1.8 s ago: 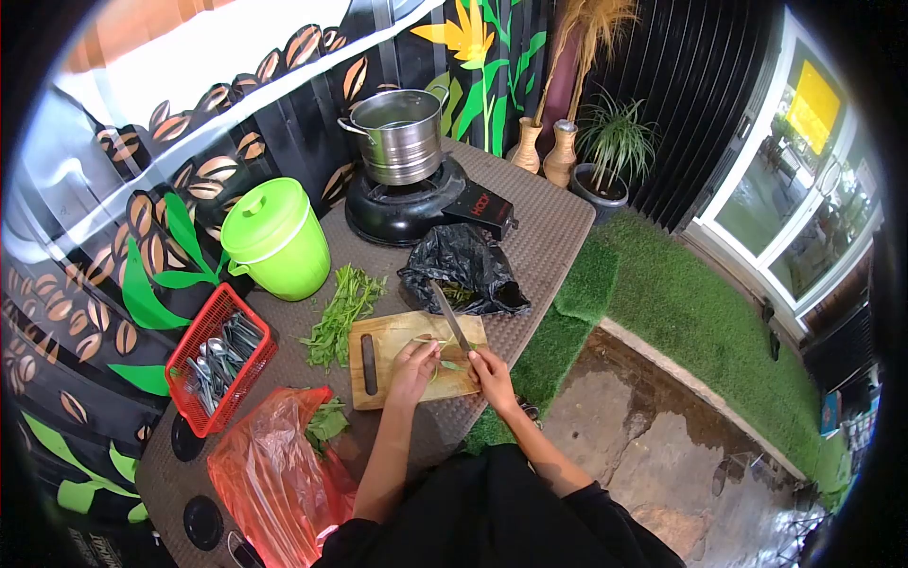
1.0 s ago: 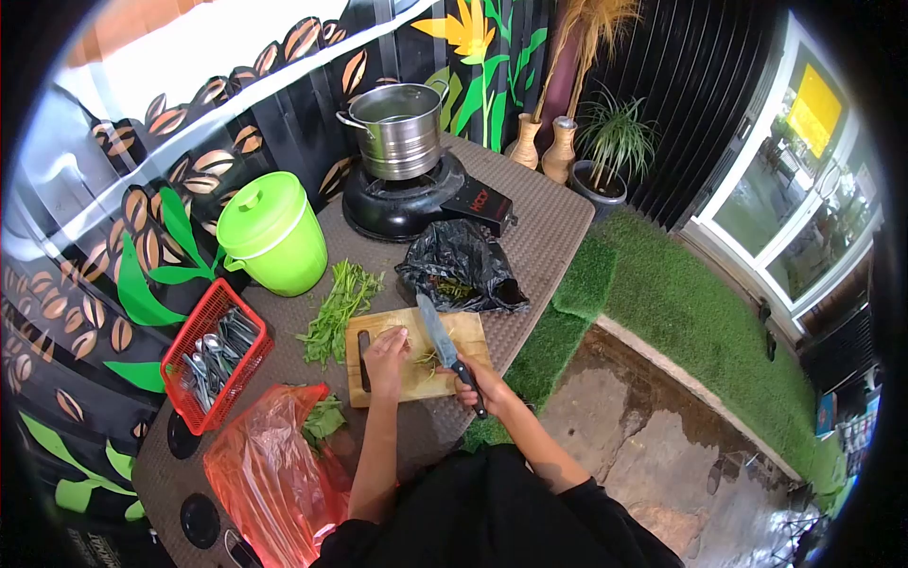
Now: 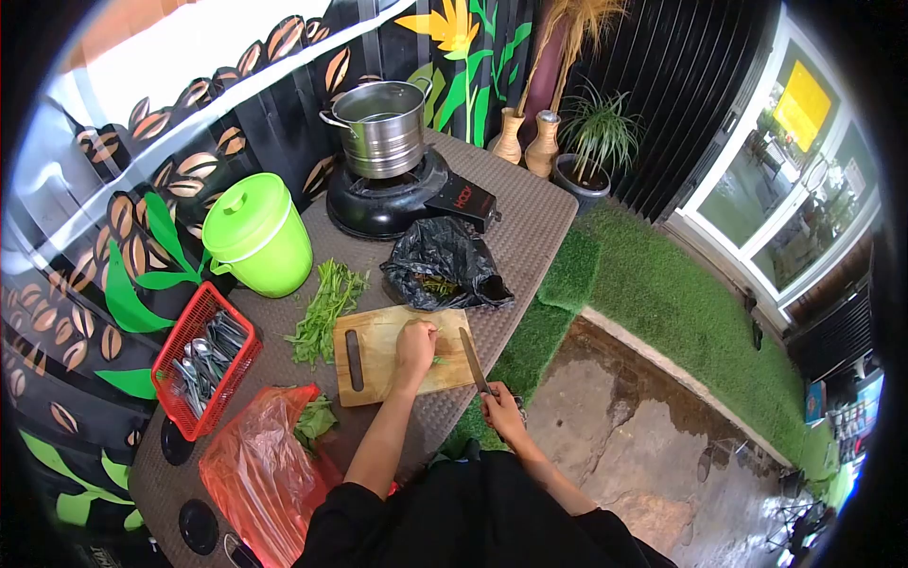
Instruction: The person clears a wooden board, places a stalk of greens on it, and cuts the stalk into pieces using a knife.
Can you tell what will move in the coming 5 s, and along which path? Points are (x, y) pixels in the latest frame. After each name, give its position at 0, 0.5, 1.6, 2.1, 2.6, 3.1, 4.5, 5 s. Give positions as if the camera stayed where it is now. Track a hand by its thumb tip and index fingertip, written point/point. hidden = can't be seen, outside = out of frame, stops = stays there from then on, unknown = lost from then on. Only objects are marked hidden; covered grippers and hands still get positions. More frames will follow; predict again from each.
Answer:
kitchen knife with black handle: (474, 364) (436, 374) (447, 361) (440, 355) (439, 355) (435, 358) (429, 347) (423, 341)
thin leafy green stalk: (437, 358) (414, 356) (425, 350) (422, 353) (421, 353) (420, 354) stops
left hand: (436, 329)/(434, 328) (405, 318)/(402, 316) (426, 350)/(425, 346) (424, 353)/(423, 346) (426, 351)/(425, 346) (425, 351)/(424, 346) (416, 350)/(411, 339) (417, 353)/(409, 347)
right hand: (482, 391)/(483, 387) (452, 403)/(456, 390) (459, 391)/(462, 375) (451, 386)/(457, 373) (449, 388)/(458, 377) (438, 386)/(451, 385) (432, 373)/(449, 372) (430, 367)/(441, 362)

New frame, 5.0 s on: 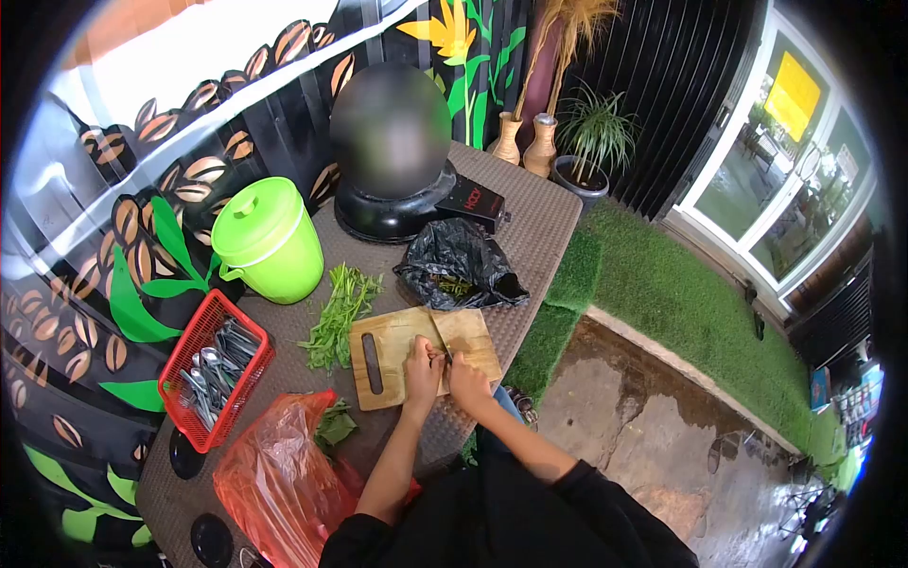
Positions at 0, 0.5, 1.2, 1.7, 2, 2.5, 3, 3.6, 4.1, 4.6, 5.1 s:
kitchen knife with black handle: (443, 341) (444, 339) (440, 340) (438, 340) (435, 341) (435, 342) (432, 351) (430, 343) (427, 352) (425, 351) (423, 345)
thin leafy green stalk: (436, 356) (438, 359) (433, 359) (433, 358) (430, 359) (429, 362) (426, 363) (425, 364) stops
left hand: (438, 352)/(430, 346) (441, 356)/(433, 354) (436, 355)/(433, 353) (433, 356)/(433, 354) (435, 358)/(433, 354) (433, 358)/(430, 356) (431, 359)/(430, 356) (427, 361)/(426, 358) stops
right hand: (450, 366)/(461, 361) (449, 364)/(461, 359) (447, 369)/(460, 361) (444, 364)/(458, 360) (442, 368)/(456, 365) (446, 370)/(453, 364) (442, 378)/(453, 374) (436, 368)/(451, 363) stops

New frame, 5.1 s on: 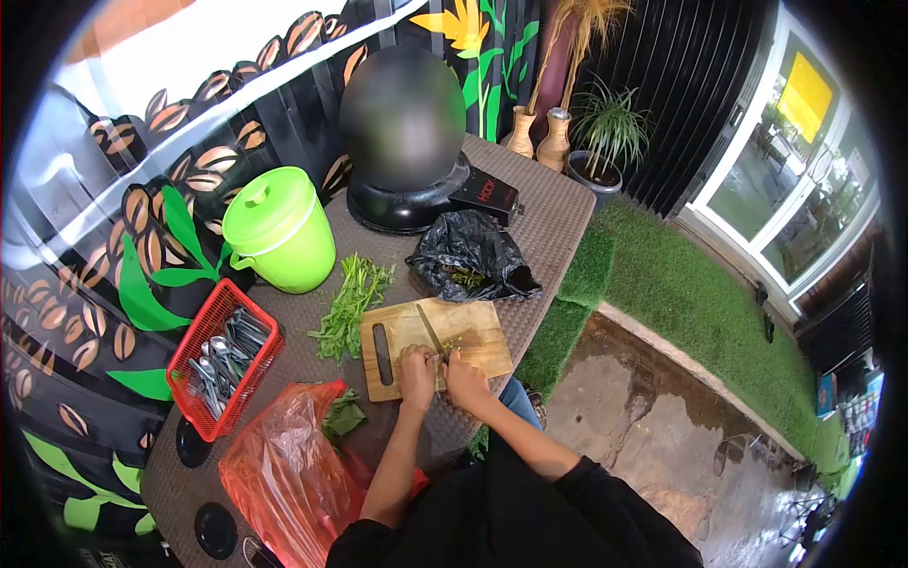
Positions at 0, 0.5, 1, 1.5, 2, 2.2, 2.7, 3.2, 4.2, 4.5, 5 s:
right hand: (443, 365)/(456, 361) (462, 364)/(475, 361) (465, 371)/(475, 364) (461, 369)/(471, 362) (452, 361)/(464, 353) (452, 370)/(466, 364) (453, 363)/(463, 359) (451, 368)/(464, 363) (450, 369)/(457, 362) (444, 371)/(458, 366) (455, 362)/(470, 359)

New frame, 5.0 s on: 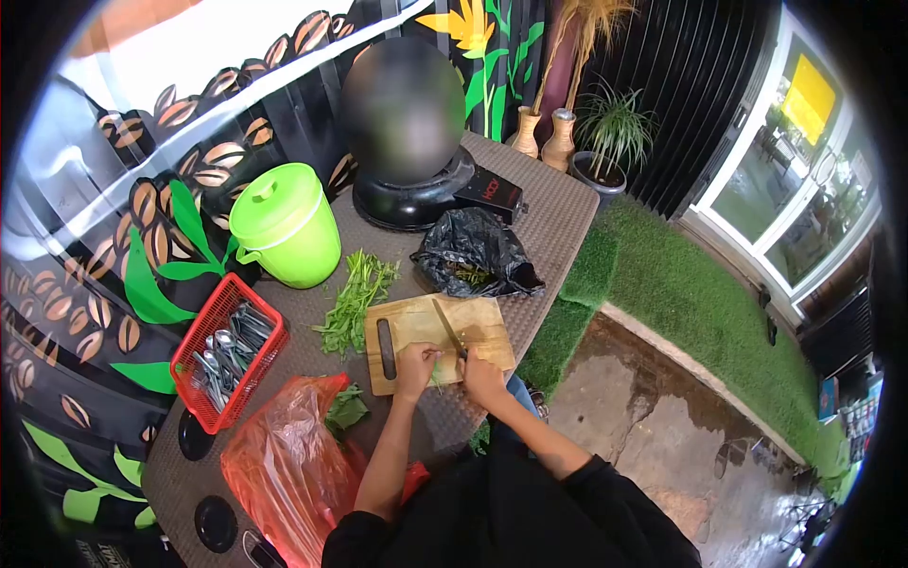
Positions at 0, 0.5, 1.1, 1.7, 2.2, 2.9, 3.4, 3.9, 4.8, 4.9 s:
left hand: (437, 350)/(438, 346) (415, 378)/(421, 362) (433, 376)/(434, 369) (410, 357)/(404, 356) (426, 354)/(427, 343) (431, 349)/(431, 345) (442, 347)/(440, 342) stops

